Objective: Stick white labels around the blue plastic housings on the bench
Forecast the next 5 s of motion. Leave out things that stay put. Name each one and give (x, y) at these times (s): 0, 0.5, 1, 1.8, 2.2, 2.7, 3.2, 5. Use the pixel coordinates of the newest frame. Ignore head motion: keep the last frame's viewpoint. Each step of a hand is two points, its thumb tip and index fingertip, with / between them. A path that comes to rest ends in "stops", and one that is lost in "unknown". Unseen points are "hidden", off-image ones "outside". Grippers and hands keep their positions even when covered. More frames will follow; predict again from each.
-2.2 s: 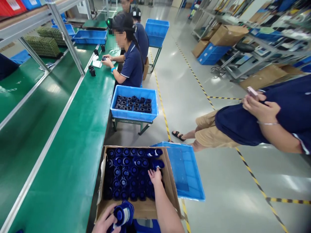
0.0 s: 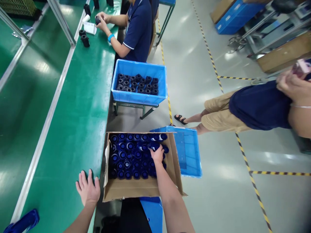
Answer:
blue housing with white label: (155, 148) (143, 147) (150, 148) (140, 147) (141, 152) (140, 145) (139, 145) hidden
pair of labelled blue housings: (24, 223) (24, 223) (24, 223) (24, 223) (24, 223) (24, 223) (24, 223) outside
right hand: (153, 147)/(157, 145) (142, 149)/(145, 144) (148, 148)/(151, 146) (139, 148)/(143, 145) (140, 150)/(143, 148) (141, 143)/(142, 143) (151, 146)/(151, 146) outside

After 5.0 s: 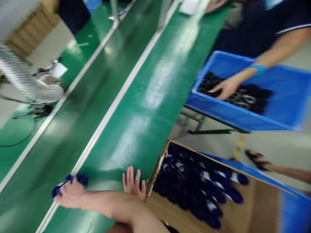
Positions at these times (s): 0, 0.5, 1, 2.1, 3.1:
pair of labelled blue housings: (69, 186) (105, 176) (159, 161) (186, 182) (184, 175)
right hand: (63, 193)/(61, 197) (109, 174)/(111, 162) (138, 169)/(144, 166) (194, 185)/(187, 183) (190, 180)/(184, 177)

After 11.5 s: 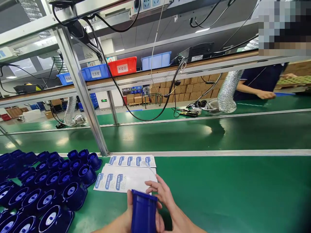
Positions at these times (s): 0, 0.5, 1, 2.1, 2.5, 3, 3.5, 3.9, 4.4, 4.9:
blue plastic housing: (144, 212) (157, 218) (143, 197) (140, 194) (142, 199) stops
white and blue printed label: hidden hidden hidden (158, 193) (156, 202) (154, 202) (155, 201) (155, 202) (154, 205) (154, 206)
left hand: (126, 189)/(160, 209) (142, 196)/(159, 199) (131, 178)/(148, 183) (134, 178)/(136, 179) (136, 181)/(139, 182) stops

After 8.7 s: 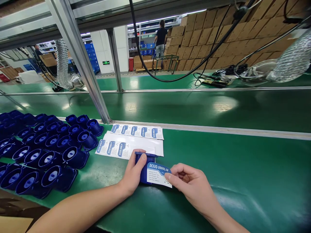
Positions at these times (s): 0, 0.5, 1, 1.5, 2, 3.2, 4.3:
blue plastic housing: (146, 169) (146, 169) (146, 170) (147, 170) (154, 176) (153, 163) (152, 170)
white and blue printed label: (159, 175) (160, 175) (158, 174) (157, 176) (164, 181) (164, 165) (157, 169)
left hand: (145, 153)/(145, 154) (144, 153)/(145, 154) (144, 154)/(145, 154) (141, 153)/(144, 154) (147, 158)/(149, 157) (142, 160)/(140, 151) (150, 180)/(151, 161)
right hand: (164, 173)/(170, 180) (163, 172)/(170, 179) (163, 169)/(169, 181) (167, 165)/(174, 180) (163, 169)/(160, 155) (159, 180)/(158, 151) (157, 180)/(154, 156)

